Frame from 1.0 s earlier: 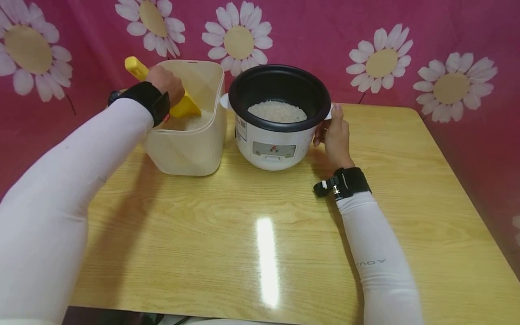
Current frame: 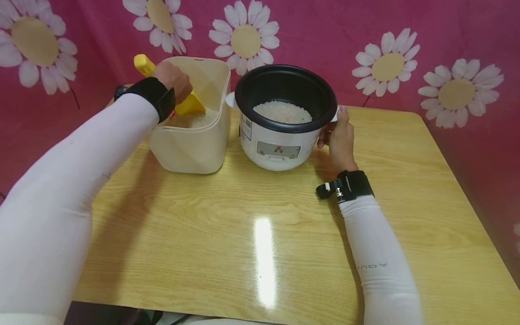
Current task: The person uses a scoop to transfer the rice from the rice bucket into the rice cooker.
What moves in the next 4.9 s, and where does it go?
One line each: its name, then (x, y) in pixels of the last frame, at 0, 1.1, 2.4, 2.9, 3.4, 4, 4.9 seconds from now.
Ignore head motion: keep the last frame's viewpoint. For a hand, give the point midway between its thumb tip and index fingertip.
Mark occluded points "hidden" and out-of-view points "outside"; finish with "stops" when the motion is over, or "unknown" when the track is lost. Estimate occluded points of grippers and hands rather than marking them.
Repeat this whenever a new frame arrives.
yellow plastic scoop: (188, 99) (187, 100) (184, 104) (184, 106) (184, 108) (184, 110) (185, 112)
left hand: (178, 99) (181, 100) (181, 102) (180, 106) (180, 109) (180, 113) (181, 117)

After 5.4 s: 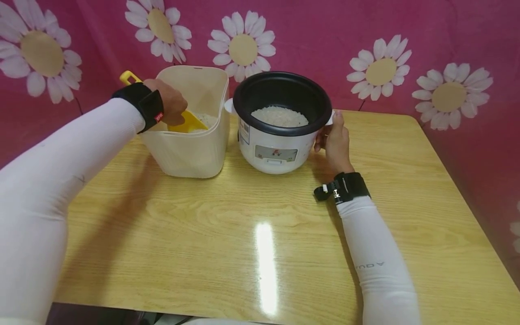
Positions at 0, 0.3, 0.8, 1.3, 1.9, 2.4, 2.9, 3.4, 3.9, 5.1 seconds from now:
left hand: (182, 123) (181, 123) (183, 125) (183, 126) (183, 126) (183, 126) (184, 125) (187, 125) (187, 121) (171, 114)

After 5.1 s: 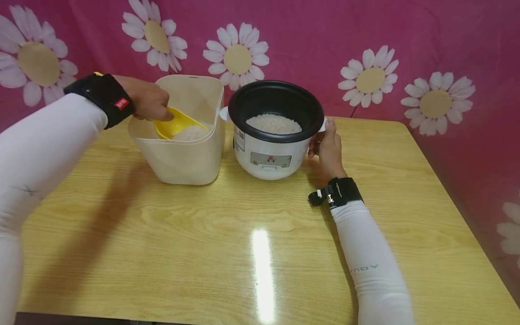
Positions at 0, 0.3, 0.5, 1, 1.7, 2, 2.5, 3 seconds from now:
yellow plastic scoop: (172, 121) (170, 119) (167, 117) (162, 114) (157, 107) (158, 100) (167, 91) hidden
left hand: (167, 121) (166, 121) (165, 119) (159, 115) (153, 109) (155, 107) (162, 102) unknown

